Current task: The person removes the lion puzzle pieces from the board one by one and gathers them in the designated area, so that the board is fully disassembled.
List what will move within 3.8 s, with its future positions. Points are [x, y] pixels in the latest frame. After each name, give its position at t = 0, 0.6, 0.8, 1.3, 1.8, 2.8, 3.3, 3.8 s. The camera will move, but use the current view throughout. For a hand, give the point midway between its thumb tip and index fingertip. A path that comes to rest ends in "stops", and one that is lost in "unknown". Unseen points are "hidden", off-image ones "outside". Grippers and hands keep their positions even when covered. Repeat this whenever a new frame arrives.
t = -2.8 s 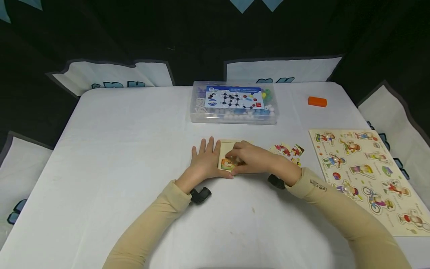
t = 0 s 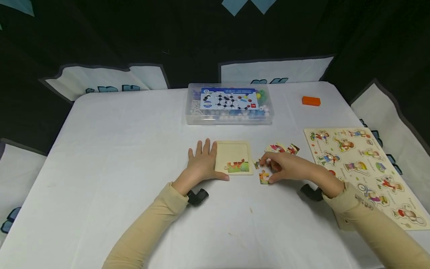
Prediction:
green and red edge jigsaw piece: [232, 167] [233, 167] [233, 169] [252, 171] [279, 177] stops
right hand: [258, 174] [230, 169] [230, 171] [249, 170] [274, 176] [248, 167] [239, 166] [240, 167]

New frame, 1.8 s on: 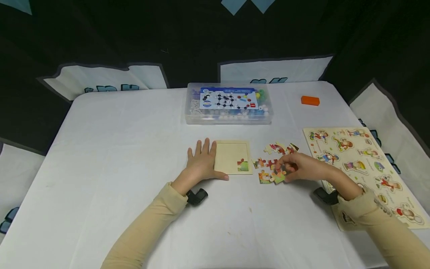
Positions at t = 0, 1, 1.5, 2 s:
right hand: [273, 176] [248, 167] [238, 166] [239, 167]

